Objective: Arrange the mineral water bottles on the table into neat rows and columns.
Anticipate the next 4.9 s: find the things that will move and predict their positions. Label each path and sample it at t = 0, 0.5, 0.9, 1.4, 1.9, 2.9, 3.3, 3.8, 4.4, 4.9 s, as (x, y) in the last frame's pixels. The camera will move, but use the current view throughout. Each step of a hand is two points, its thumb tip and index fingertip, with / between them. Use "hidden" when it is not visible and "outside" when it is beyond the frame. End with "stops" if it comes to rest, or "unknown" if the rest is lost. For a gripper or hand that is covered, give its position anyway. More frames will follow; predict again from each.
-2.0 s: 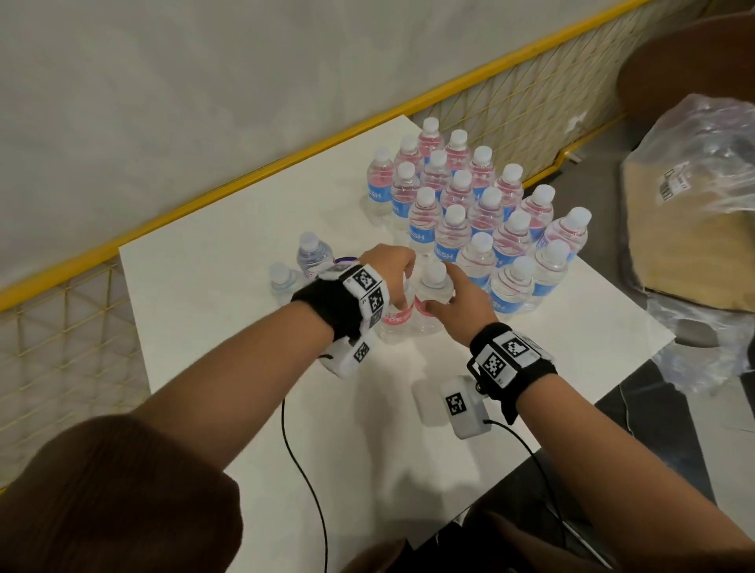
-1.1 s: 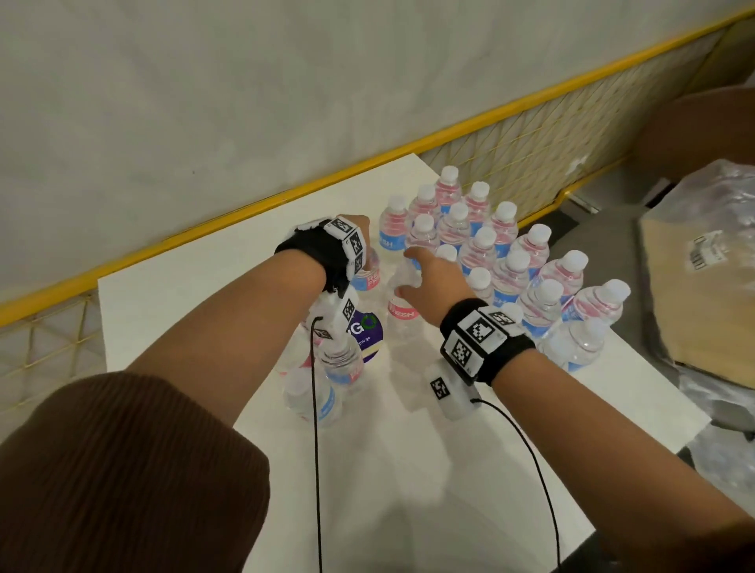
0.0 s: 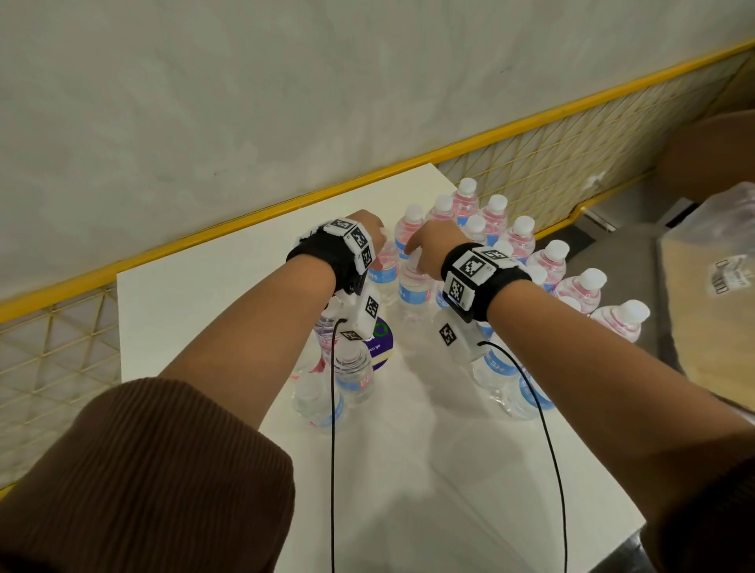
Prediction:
small water bottle with white cap: (327, 330) (327, 330) (327, 330) (327, 330) (327, 330) (327, 330) (333, 336) (341, 343) (403, 339) (409, 328)
small water bottle with white cap: (353, 367) (353, 367) (353, 367) (353, 367) (353, 367) (353, 367) (353, 367) (364, 367) (435, 361) (439, 357)
left hand: (383, 257)/(376, 242) (381, 235)/(382, 225) (385, 239)/(387, 227) (383, 234)/(381, 222) (377, 225)/(380, 217) (377, 243)/(370, 220) (355, 281)/(343, 267) (353, 328)/(352, 317) (418, 316)/(402, 313) (429, 334)/(413, 312)
right hand: (422, 257)/(408, 244) (421, 258)/(407, 243) (424, 256)/(411, 244) (421, 253)/(404, 246) (417, 243)/(398, 239) (416, 253)/(414, 246) (365, 344)/(364, 325) (370, 350)/(366, 348) (442, 364)/(448, 325) (421, 378)/(451, 352)

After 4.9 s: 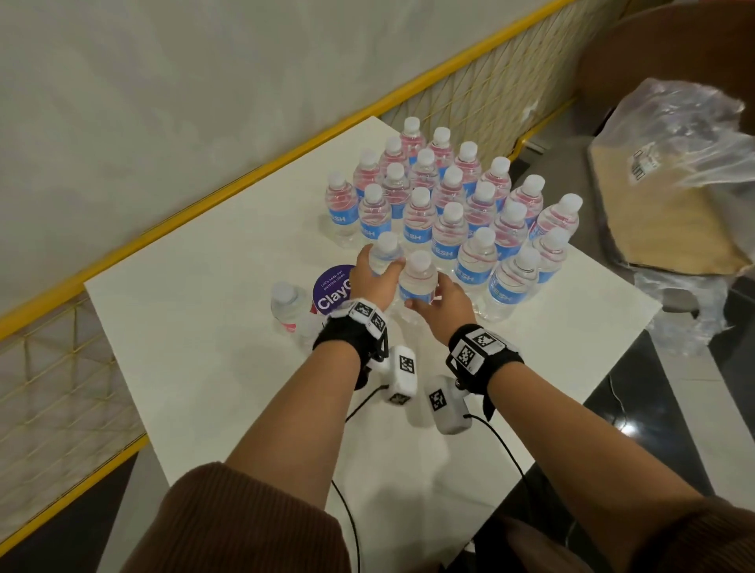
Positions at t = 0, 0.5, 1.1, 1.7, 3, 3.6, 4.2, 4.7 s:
small water bottle with white cap: (385, 260) (395, 262) (398, 254) (394, 250) (393, 242) stops
small water bottle with white cap: (416, 284) (423, 286) (428, 275) (426, 265) (423, 259) stops
small water bottle with white cap: (289, 307) (289, 307) (289, 307) (289, 307) (289, 307) (290, 303) (439, 302) (456, 295)
small water bottle with white cap: (310, 332) (310, 332) (310, 332) (310, 332) hidden (321, 334) (479, 331) (483, 324)
left hand: (404, 260)/(386, 247) (402, 290)/(377, 267) (403, 284)/(382, 259) (402, 278)/(380, 257) (380, 263)/(374, 250) (320, 299)/(310, 293) (474, 301)/(439, 282) (468, 319)/(446, 282)
right hand: (405, 301)/(426, 275) (416, 306)/(433, 267) (424, 298)/(445, 274) (415, 288)/(435, 277) (381, 357)/(382, 338) (309, 361)/(319, 315) (459, 347)/(493, 315) (478, 347)/(501, 313)

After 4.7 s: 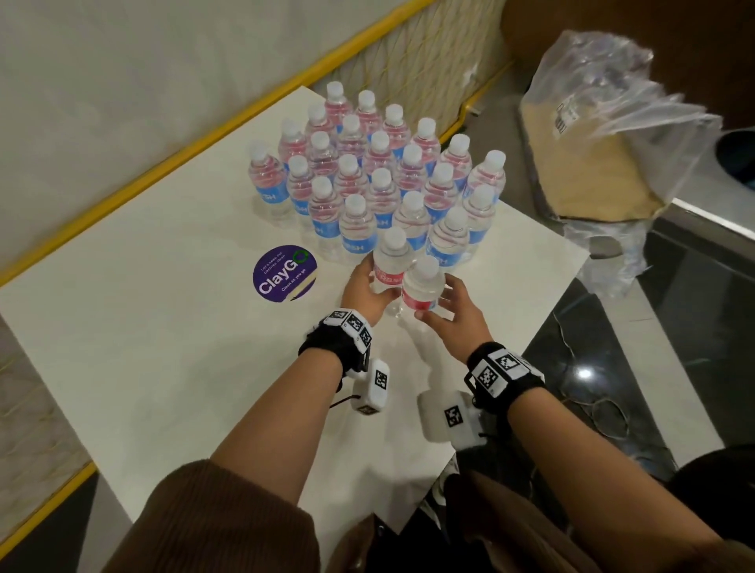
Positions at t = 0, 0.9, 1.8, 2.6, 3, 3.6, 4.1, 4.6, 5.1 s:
small water bottle with white cap: (421, 288) (425, 291) (426, 291) (420, 274) stops
left hand: (407, 286)/(384, 251) (398, 305)/(372, 280) (398, 310)/(372, 279) (391, 287)/(366, 269) (390, 290)/(345, 261) (400, 296)/(348, 250) (434, 294)/(353, 246) (438, 291)/(354, 250) (435, 293)/(353, 252)
right hand: (417, 311)/(438, 275) (398, 310)/(436, 280) (413, 324)/(435, 294) (409, 304)/(433, 278) (413, 304)/(454, 273) (413, 303)/(457, 263) (449, 272)/(484, 221) (454, 263)/(498, 208) (452, 269)/(477, 204)

